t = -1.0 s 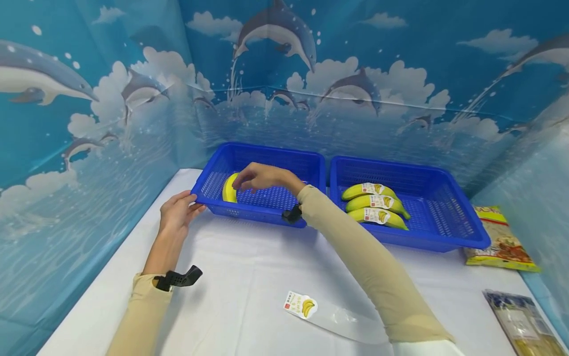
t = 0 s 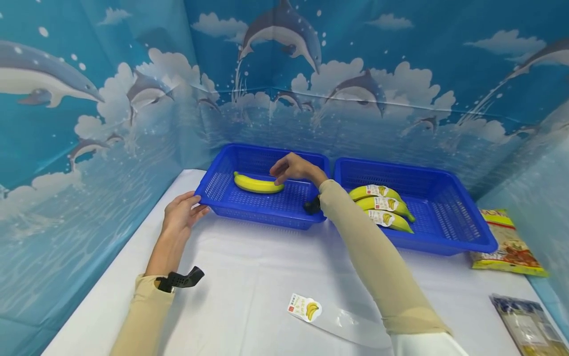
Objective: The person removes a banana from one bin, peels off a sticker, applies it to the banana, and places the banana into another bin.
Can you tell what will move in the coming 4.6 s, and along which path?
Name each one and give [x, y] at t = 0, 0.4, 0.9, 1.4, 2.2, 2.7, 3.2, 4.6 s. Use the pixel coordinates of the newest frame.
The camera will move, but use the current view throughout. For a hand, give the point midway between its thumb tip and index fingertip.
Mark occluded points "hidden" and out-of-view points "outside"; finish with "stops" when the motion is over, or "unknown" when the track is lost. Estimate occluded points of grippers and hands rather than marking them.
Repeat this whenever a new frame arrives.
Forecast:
yellow banana: [258, 186] [258, 186] [261, 188] [266, 186] [268, 174] [282, 183] [303, 199] [337, 254]
right hand: [282, 178] [283, 184] [287, 188] [290, 187] [295, 175] [313, 183] [340, 197] [381, 253]

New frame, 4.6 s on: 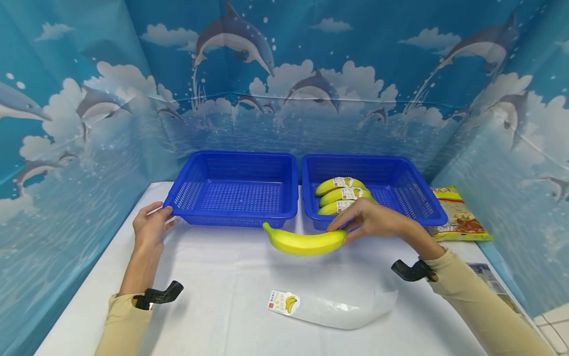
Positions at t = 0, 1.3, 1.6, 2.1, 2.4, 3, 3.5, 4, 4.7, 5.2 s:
yellow banana: [305, 244] [304, 267] stops
white sticker with banana picture: [284, 303] [284, 303] [284, 303] [284, 302] [281, 316] [285, 316] [296, 297] [303, 290] [308, 300] [307, 301]
translucent sticker backing strip: [333, 312] [333, 312] [333, 312] [332, 311] [330, 318] [335, 322] [336, 303] [338, 294] [337, 297] [333, 294]
left hand: [175, 205] [272, 263] [285, 288] [291, 296] [290, 310] [295, 307] [304, 289] [305, 273] [303, 289] [305, 292]
right hand: [344, 238] [338, 260] [336, 261] [337, 264] [339, 264] [338, 261] [333, 269] [326, 281] [328, 289] [319, 291]

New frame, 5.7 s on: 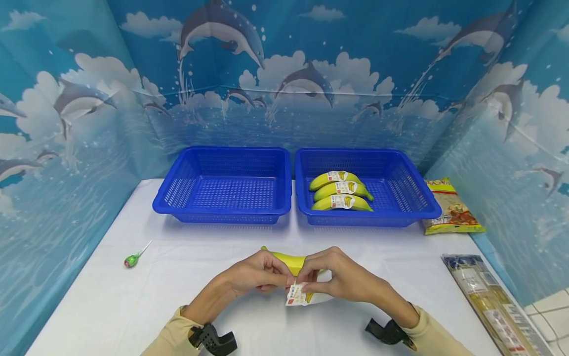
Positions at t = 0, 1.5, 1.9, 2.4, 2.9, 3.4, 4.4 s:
white sticker with banana picture: [301, 294] [310, 294] [314, 276] [299, 268] stops
translucent sticker backing strip: [322, 296] [315, 327] [313, 323] [325, 336] [332, 335] stops
left hand: [300, 286] [300, 314] [278, 319] [285, 315] [294, 262] stops
right hand: [308, 289] [316, 287] [320, 269] [304, 261] [306, 258] [313, 255] [314, 257]

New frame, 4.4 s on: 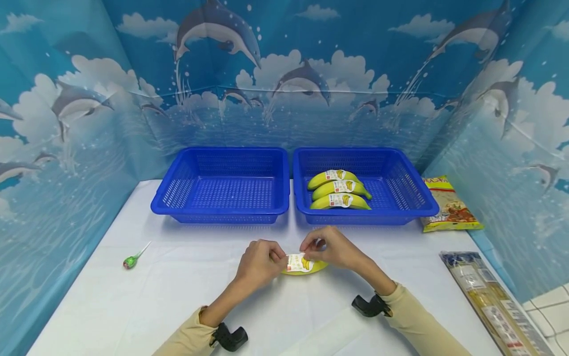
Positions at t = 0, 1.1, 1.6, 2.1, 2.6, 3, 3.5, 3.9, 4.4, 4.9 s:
yellow banana: [297, 265] [297, 266] [297, 266] [300, 267] [306, 269] [314, 267] [337, 266] [343, 260] [346, 242] [354, 214]
white sticker with banana picture: [300, 263] [298, 266] [299, 266] [300, 266] [305, 267] [313, 265] [336, 265] [342, 259] [347, 241] [354, 213]
left hand: [294, 262] [301, 266] [295, 265] [297, 263] [303, 261] [305, 256] [305, 234] [312, 221] [312, 214] [311, 210]
right hand: [312, 255] [311, 267] [313, 267] [311, 265] [311, 260] [319, 258] [340, 255] [348, 247] [354, 231] [363, 203]

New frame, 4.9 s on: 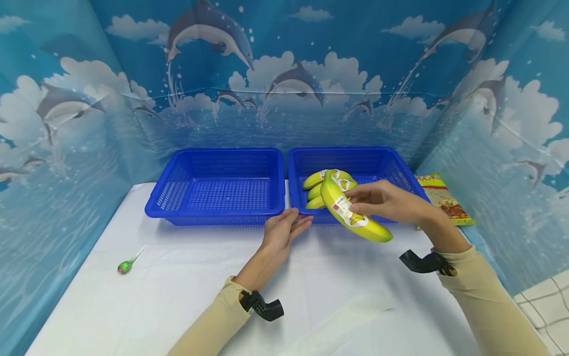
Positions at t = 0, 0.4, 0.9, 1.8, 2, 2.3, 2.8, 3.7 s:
yellow banana: [349, 213] [349, 184] [353, 170] [361, 176] [364, 180] [368, 185] [369, 187] [368, 191]
white sticker with banana picture: [349, 212] [349, 182] [352, 166] [360, 173] [363, 177] [368, 182] [369, 185] [368, 190]
right hand: [357, 202] [357, 174] [361, 158] [371, 169] [374, 172] [379, 180] [378, 184] [380, 190]

